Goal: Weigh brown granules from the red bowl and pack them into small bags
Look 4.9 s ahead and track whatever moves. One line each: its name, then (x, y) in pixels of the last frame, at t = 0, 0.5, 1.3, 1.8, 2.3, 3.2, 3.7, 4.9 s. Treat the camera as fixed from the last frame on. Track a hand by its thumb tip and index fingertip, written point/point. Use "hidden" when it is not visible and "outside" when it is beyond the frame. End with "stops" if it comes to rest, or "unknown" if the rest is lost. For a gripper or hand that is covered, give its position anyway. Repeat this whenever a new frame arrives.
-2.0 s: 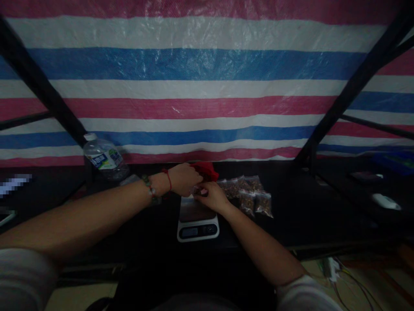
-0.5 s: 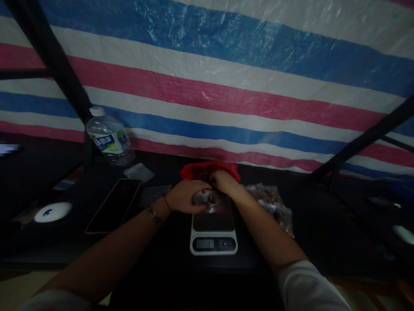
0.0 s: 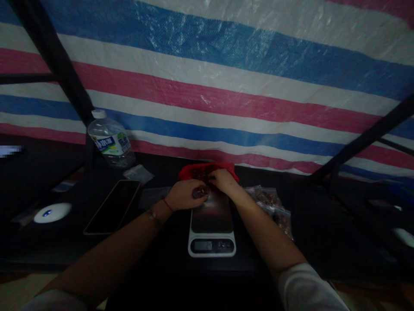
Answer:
small clear measuring cup of granules: (203, 191) (202, 184) (202, 182) (200, 180) (200, 179) (203, 180) (207, 194) (206, 206)
small clear round plastic cap: (197, 194) (197, 188) hidden hidden hidden hidden (188, 180) (199, 183)
left hand: (205, 197)/(206, 190) (205, 189)/(203, 185) (206, 185)/(203, 180) (204, 183)/(201, 180) (203, 183)/(201, 177) (203, 187)/(204, 176) (195, 182)/(194, 167) (204, 188)/(205, 169)
right hand: (210, 181)/(207, 180) (205, 177)/(201, 174) (203, 178)/(201, 177) (205, 177)/(199, 177) (207, 176)/(199, 175) (202, 185)/(198, 178) (203, 204)/(201, 199) (203, 182)/(201, 187)

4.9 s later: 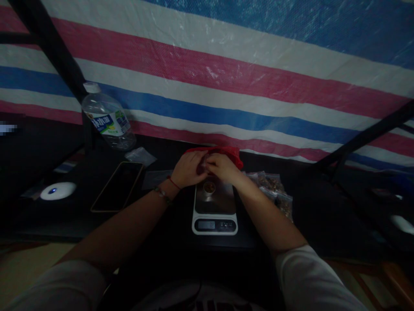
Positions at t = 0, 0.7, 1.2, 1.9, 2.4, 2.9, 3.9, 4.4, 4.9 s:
small clear measuring cup of granules: (209, 189) (209, 189) (209, 189) (209, 177) (213, 184) stops
small clear round plastic cap: (202, 167) (201, 167) (200, 182) (201, 179) (197, 169) (194, 165) stops
left hand: (207, 171)/(209, 153) (208, 172)/(207, 158) (206, 194)/(207, 180) (209, 185)/(210, 175) (206, 177)/(205, 163) (202, 170)/(201, 160) stops
right hand: (207, 165)/(204, 170) (208, 160)/(205, 164) (215, 171)/(211, 166) (214, 167)/(210, 163) (218, 168)/(213, 168) (215, 170)/(208, 171) (212, 184)/(204, 179) (213, 184)/(209, 176) (211, 183)/(211, 183)

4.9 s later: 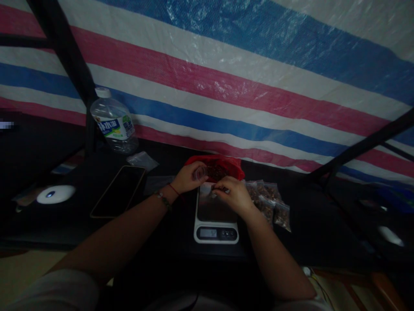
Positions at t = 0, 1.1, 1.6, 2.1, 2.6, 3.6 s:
small clear round plastic cap: (199, 173) (198, 173) (198, 173) (190, 177) (189, 186) (202, 173)
left hand: (207, 178)/(206, 169) (207, 177)/(206, 169) (206, 177)/(206, 169) (194, 185)/(194, 182) (193, 191)/(192, 190) (214, 181)/(209, 172)
right hand: (214, 191)/(214, 191) (223, 188)/(220, 189) (221, 187)/(217, 185) (225, 182)/(220, 178) (228, 179)/(222, 176) (227, 181)/(222, 180)

